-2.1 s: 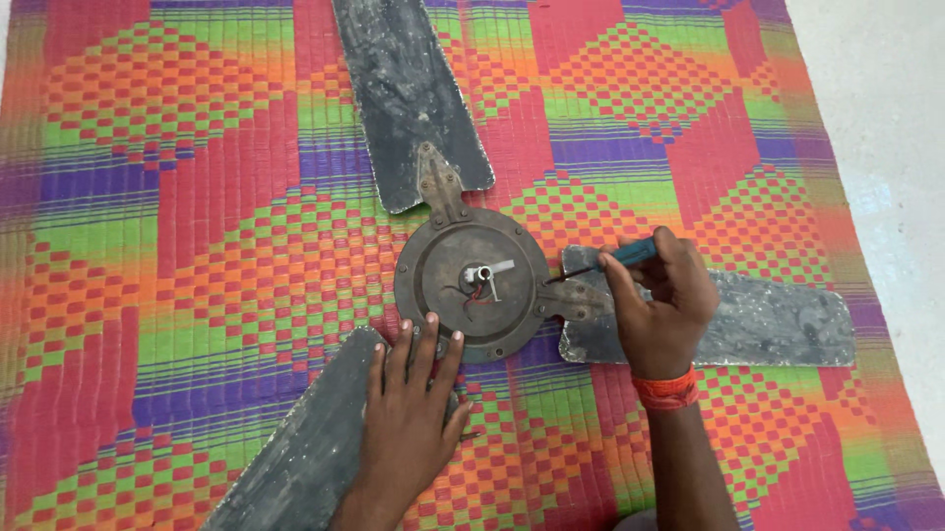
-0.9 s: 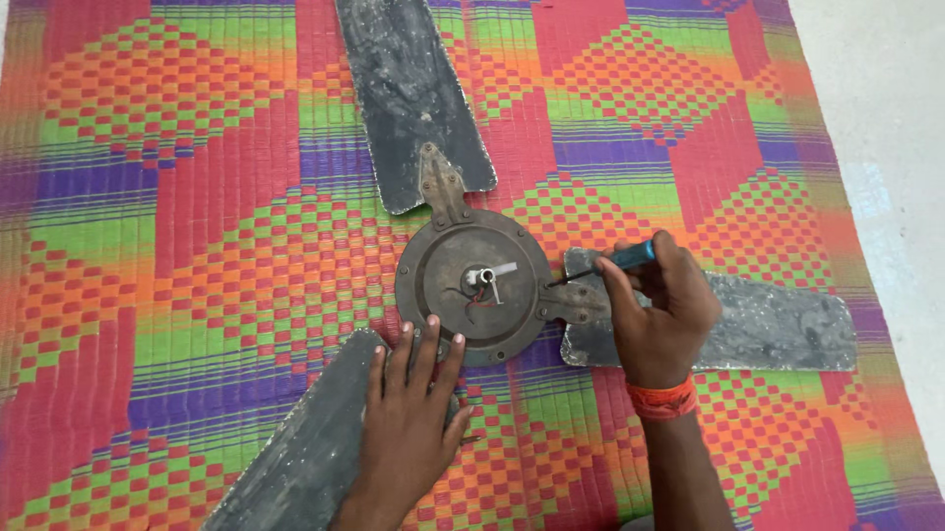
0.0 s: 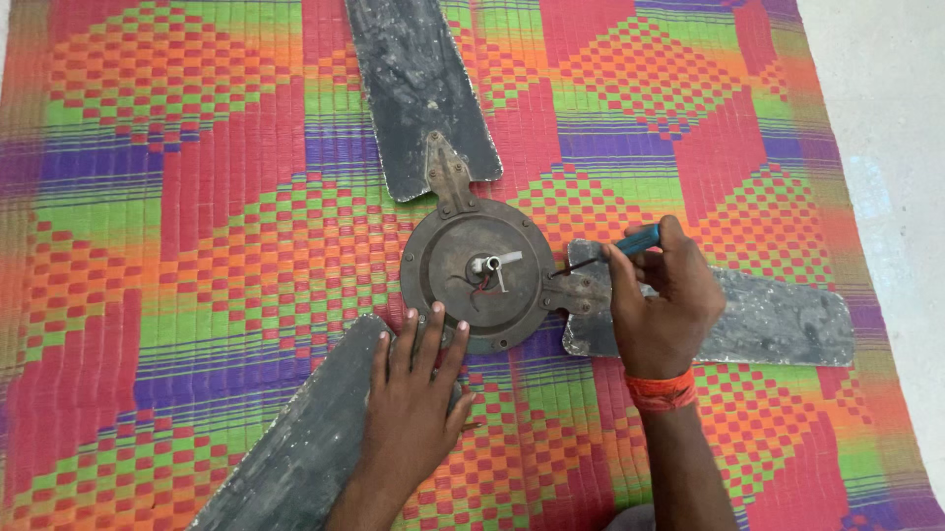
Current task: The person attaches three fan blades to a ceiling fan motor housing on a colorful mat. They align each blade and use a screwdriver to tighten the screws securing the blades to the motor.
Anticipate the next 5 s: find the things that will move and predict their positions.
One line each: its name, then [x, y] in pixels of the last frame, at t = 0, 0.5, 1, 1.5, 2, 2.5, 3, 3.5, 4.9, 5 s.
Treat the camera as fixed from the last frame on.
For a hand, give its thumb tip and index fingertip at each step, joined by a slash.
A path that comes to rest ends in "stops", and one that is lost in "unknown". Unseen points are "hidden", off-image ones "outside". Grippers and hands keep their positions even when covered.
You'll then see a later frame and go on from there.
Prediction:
blue-handled screwdriver: [608, 252] [616, 253] [606, 276] [600, 274] [602, 274] [598, 277] [600, 283] [598, 279] [563, 291] [559, 303]
left hand: [473, 398]/[462, 324] [480, 397]/[463, 326] [480, 399]/[464, 326] [479, 399]/[462, 327] [480, 399]/[464, 327] [476, 401]/[462, 327] [476, 399]/[463, 326] [476, 401]/[462, 327] [467, 419]/[461, 328] [468, 421]/[461, 327]
right hand: [614, 250]/[664, 210] [613, 253]/[673, 211] [612, 279]/[657, 225] [605, 280]/[628, 238] [610, 282]/[638, 238] [608, 283]/[639, 231] [588, 280]/[629, 267] [598, 286]/[642, 239] [593, 315]/[611, 309] [598, 316]/[614, 314]

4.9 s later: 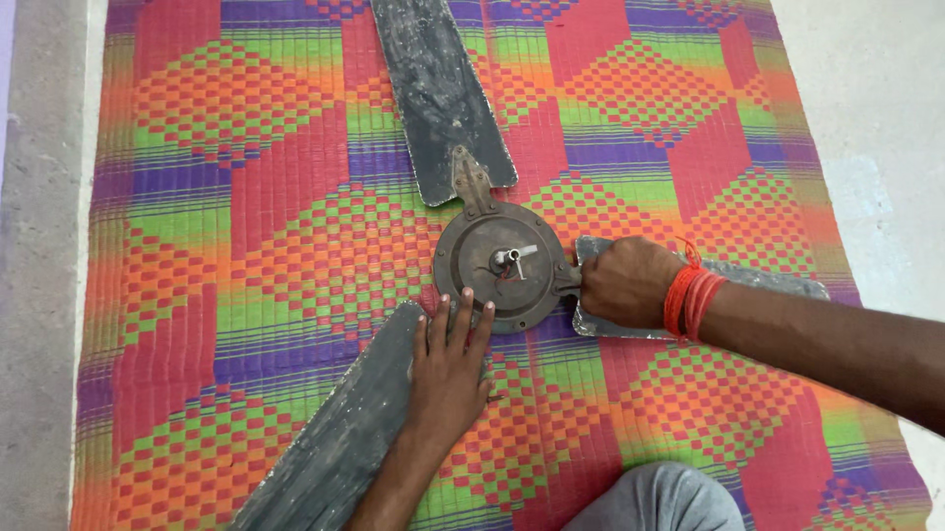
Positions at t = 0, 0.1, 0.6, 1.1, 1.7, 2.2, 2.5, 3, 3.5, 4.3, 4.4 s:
right hand: [603, 295]/[619, 290] [608, 297]/[622, 295] [596, 296]/[601, 291] [579, 291]/[579, 279] [585, 293]/[594, 276] [596, 299]/[605, 285] [608, 303]/[612, 300] [573, 277]/[592, 283] [583, 295]/[585, 277] [604, 290]/[609, 281] [602, 293]/[611, 289]

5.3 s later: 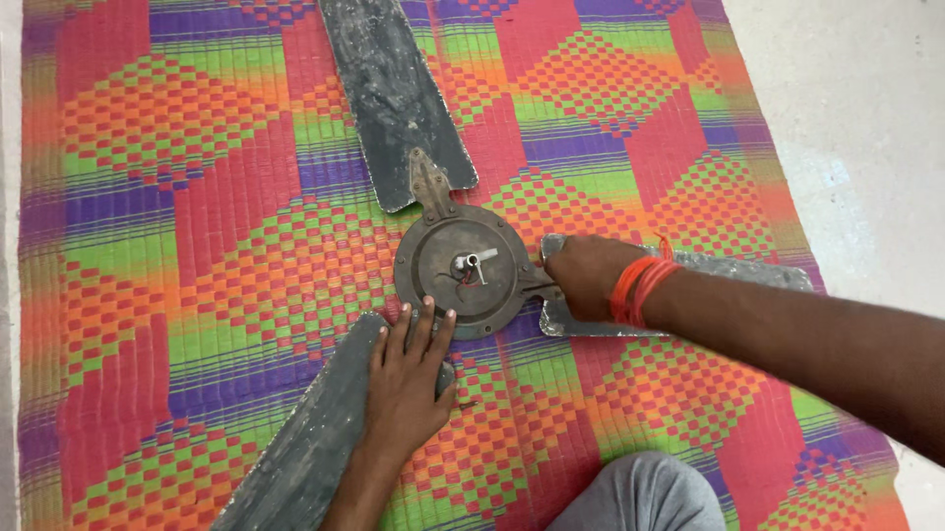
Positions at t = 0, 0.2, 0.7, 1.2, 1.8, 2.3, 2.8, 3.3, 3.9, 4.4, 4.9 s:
blue-handled screwdriver: [540, 285] hidden hidden hidden [563, 259] [582, 232] [561, 231] [557, 230] [530, 237] [558, 225] [522, 241]
left hand: [459, 384]/[450, 313] [460, 379]/[449, 313] [456, 373]/[450, 315] [460, 374]/[445, 316] [333, 298]/[261, 273] [333, 295]/[250, 265] [331, 294]/[250, 262] [335, 262]/[256, 243] [468, 250]/[407, 212] [464, 245]/[409, 210] [461, 244]/[406, 211]
right hand: [577, 289]/[561, 275] [560, 288]/[571, 286] [561, 300]/[567, 299] [555, 293]/[575, 312] [575, 276]/[573, 260] [593, 239]/[624, 206] [564, 233]/[598, 196] [556, 231]/[587, 196] [516, 246]/[538, 223] [555, 229]/[591, 188] [511, 246]/[533, 219]

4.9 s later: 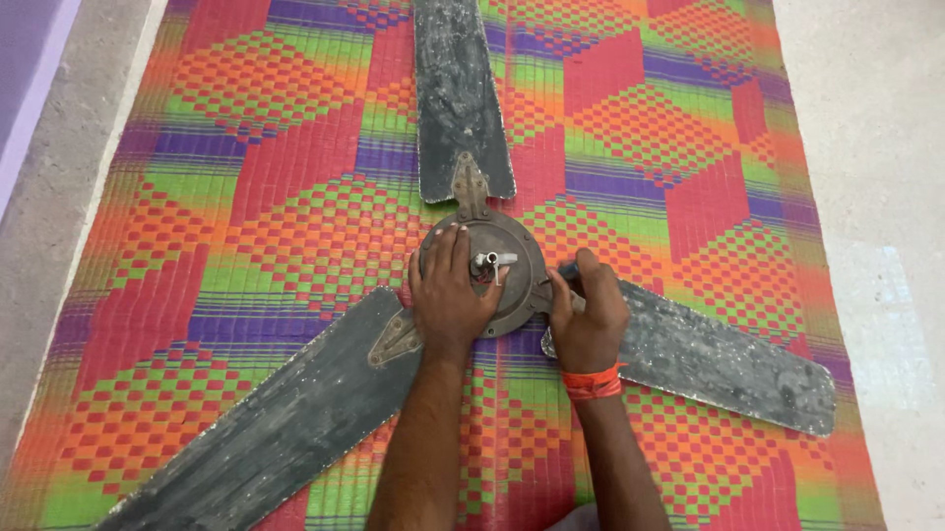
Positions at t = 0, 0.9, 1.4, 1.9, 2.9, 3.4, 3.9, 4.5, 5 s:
blue-handled screwdriver: [565, 273] [554, 268] [575, 255] [585, 264] [511, 381] [572, 387] [521, 354] [520, 370] [465, 433]
left hand: [506, 269]/[463, 227] [504, 267]/[461, 226] [504, 268]/[462, 226] [504, 270]/[462, 228] [514, 270]/[469, 226] [511, 271]/[470, 223] [504, 275]/[472, 221] [452, 408]/[452, 371] [414, 369]/[414, 340]
right hand: [553, 277]/[580, 254] [566, 270]/[558, 245] [572, 246]/[588, 226] [587, 269]/[612, 229] [511, 398]/[521, 393] [556, 395]/[556, 409] [514, 351]/[516, 334] [521, 370]/[516, 349] [461, 424]/[461, 418]

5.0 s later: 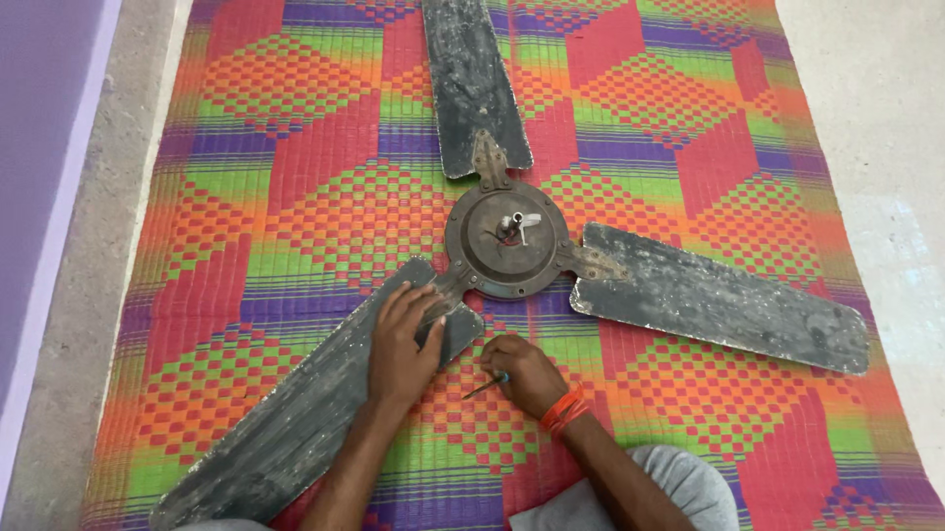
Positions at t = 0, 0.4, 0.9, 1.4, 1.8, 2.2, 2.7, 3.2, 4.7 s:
blue-handled screwdriver: [493, 382] [510, 348] [516, 347] [556, 317] [550, 316] [535, 330] [539, 315] [553, 311] [553, 248]
left hand: [442, 322]/[441, 296] [453, 330]/[448, 303] [472, 367]/[453, 285] [470, 360]/[454, 287] [471, 358]/[456, 285] stops
right hand: [488, 375]/[488, 369] [496, 345]/[513, 347] [496, 349]/[516, 348] [525, 295]/[549, 317] [524, 292]/[542, 308] [514, 296]/[533, 309] [512, 295]/[532, 308] [516, 298]/[543, 299] [559, 257]/[577, 202]

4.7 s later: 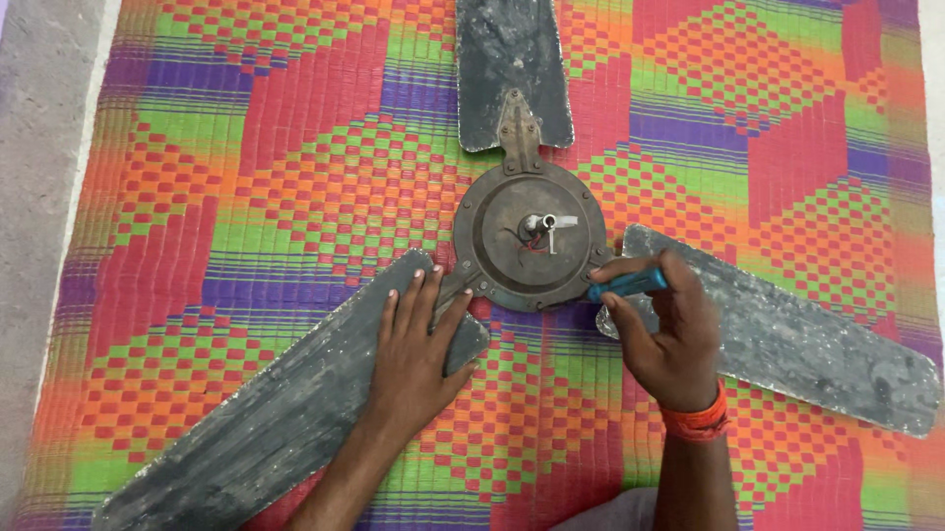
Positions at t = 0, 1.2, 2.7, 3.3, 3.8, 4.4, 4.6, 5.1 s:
blue-handled screwdriver: [608, 288] [591, 289] [596, 290] [585, 295] [581, 295] [586, 301] [580, 302] [573, 293]
right hand: [610, 295]/[656, 239] [589, 293]/[607, 270] [593, 293]/[615, 268] [569, 303]/[600, 282] [576, 302]/[608, 293] [565, 306]/[594, 279] [581, 316]/[600, 293] [576, 310]/[587, 285]

